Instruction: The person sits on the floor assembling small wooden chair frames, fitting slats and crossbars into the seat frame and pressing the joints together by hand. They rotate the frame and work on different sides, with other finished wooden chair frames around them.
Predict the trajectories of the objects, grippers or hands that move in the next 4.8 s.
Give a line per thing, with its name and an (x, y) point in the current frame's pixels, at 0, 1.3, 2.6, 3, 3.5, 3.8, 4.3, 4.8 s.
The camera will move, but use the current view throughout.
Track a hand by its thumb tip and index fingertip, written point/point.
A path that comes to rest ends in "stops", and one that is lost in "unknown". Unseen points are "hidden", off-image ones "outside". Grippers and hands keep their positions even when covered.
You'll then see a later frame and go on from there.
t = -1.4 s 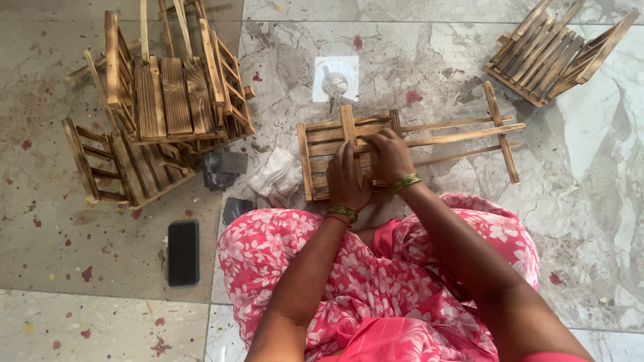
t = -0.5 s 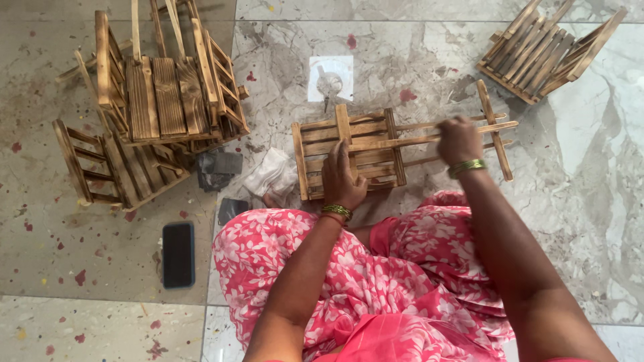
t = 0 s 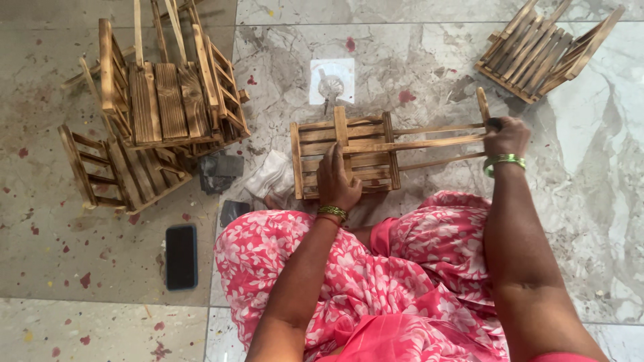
small dark sandpaper piece: (493, 124) (501, 127) (453, 131) (450, 131) (448, 132) (456, 131) (443, 132) (427, 133)
right hand: (493, 124)/(493, 117) (497, 128)/(500, 121) (453, 134)/(450, 130) (446, 135)/(445, 131) (444, 135)/(445, 135) (453, 137)/(452, 132) (441, 134)/(437, 133) (426, 136)/(422, 134)

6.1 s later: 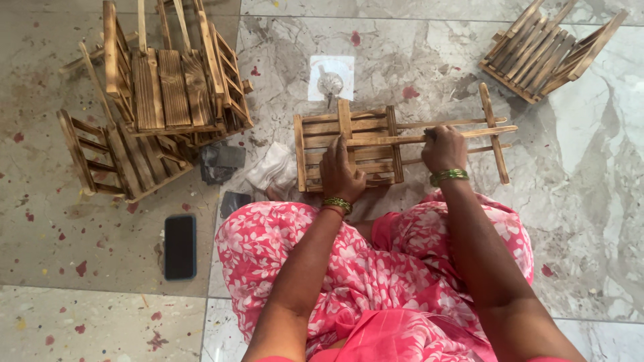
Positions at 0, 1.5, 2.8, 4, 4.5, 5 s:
small dark sandpaper piece: (430, 133) (370, 136) (443, 129) hidden (505, 121) (500, 147)
left hand: (359, 170)/(341, 133) (359, 168)/(340, 133) (357, 171)/(338, 133) (359, 170)/(339, 132) (358, 171)/(340, 131) (348, 154)/(341, 121)
right hand: (427, 134)/(426, 133) (372, 140)/(370, 138) (440, 130)/(439, 128) (380, 155)/(382, 142) (494, 121)/(502, 121) (496, 152)/(492, 148)

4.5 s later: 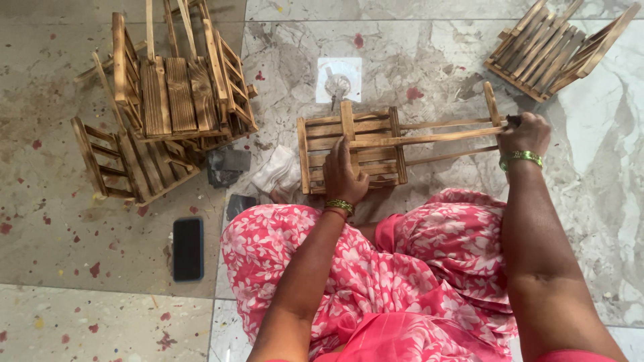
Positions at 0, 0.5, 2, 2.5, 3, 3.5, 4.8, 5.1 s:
slatted wooden cart frame with long poles: (388, 142) (390, 139) (348, 89) (354, 96) (364, 110) stops
small dark sandpaper piece: (513, 120) (509, 147) (427, 145) (379, 124) (386, 135) (378, 143) (381, 151) (376, 173)
left hand: (363, 172)/(344, 134) (353, 156)/(345, 123) (358, 192)/(367, 193) (367, 186)/(329, 142) (374, 210)/(351, 154) (367, 188)/(342, 142) (375, 186)/(338, 144) (373, 186)/(337, 143)
right hand: (502, 120)/(510, 120) (505, 152)/(501, 148) (429, 139)/(427, 139) (388, 136)/(378, 129) (394, 136)/(383, 136) (378, 144)/(371, 146) (386, 156)/(379, 156) (384, 177)/(376, 179)

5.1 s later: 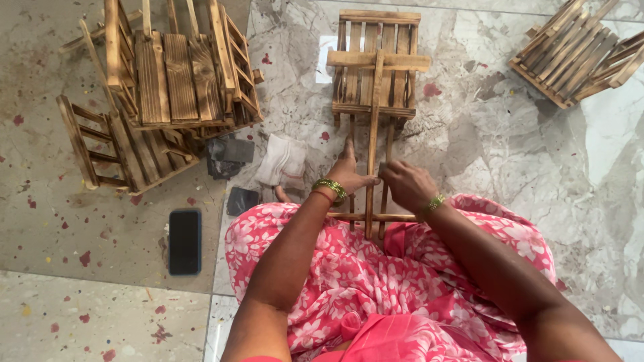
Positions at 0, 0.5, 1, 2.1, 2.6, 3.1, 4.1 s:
small dark sandpaper piece: (382, 170) (381, 193) (380, 203) (378, 201) (382, 183) (380, 170) (383, 160)
left hand: (378, 182)/(343, 135) (379, 182)/(344, 135) (375, 169)/(343, 134) stops
right hand: (390, 174)/(381, 175) (375, 212)/(378, 198) (380, 217)/(383, 207) (380, 217)/(381, 206) (378, 189)/(377, 188) (379, 173)/(375, 173) (384, 163)/(380, 164)

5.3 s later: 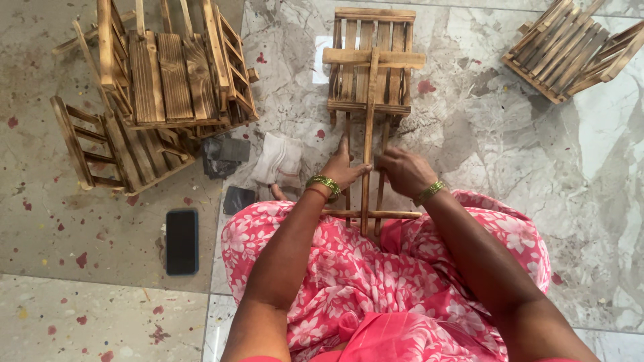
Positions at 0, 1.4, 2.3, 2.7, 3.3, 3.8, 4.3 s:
small dark sandpaper piece: (378, 161) (375, 190) (379, 170) (383, 147) (385, 139) (384, 138) (387, 133)
right hand: (379, 165)/(377, 166) (372, 194)/(371, 196) (376, 175)/(376, 176) (386, 147)/(381, 152) (390, 142)/(383, 142) (388, 142)/(383, 141) (390, 136)/(385, 134)

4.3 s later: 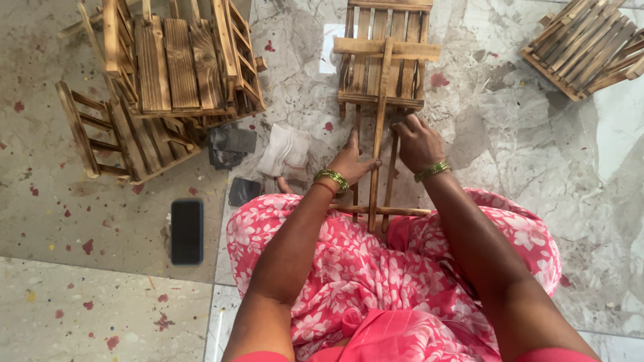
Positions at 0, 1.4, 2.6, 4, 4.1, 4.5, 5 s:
small dark sandpaper piece: (395, 127) (395, 128) (399, 113) (351, 127) (350, 128) (357, 127) (358, 118)
left hand: (379, 163)/(349, 127) (380, 165)/(349, 128) (383, 162)/(351, 125) (344, 139)/(348, 138) (342, 142)/(348, 138) (350, 142)/(355, 132) (349, 132)/(355, 123)
right hand: (399, 131)/(393, 128) (396, 132)/(394, 131) (402, 116)/(400, 114) (379, 173)/(381, 137) (378, 173)/(381, 137) (381, 172)/(395, 139) (391, 166)/(398, 133)

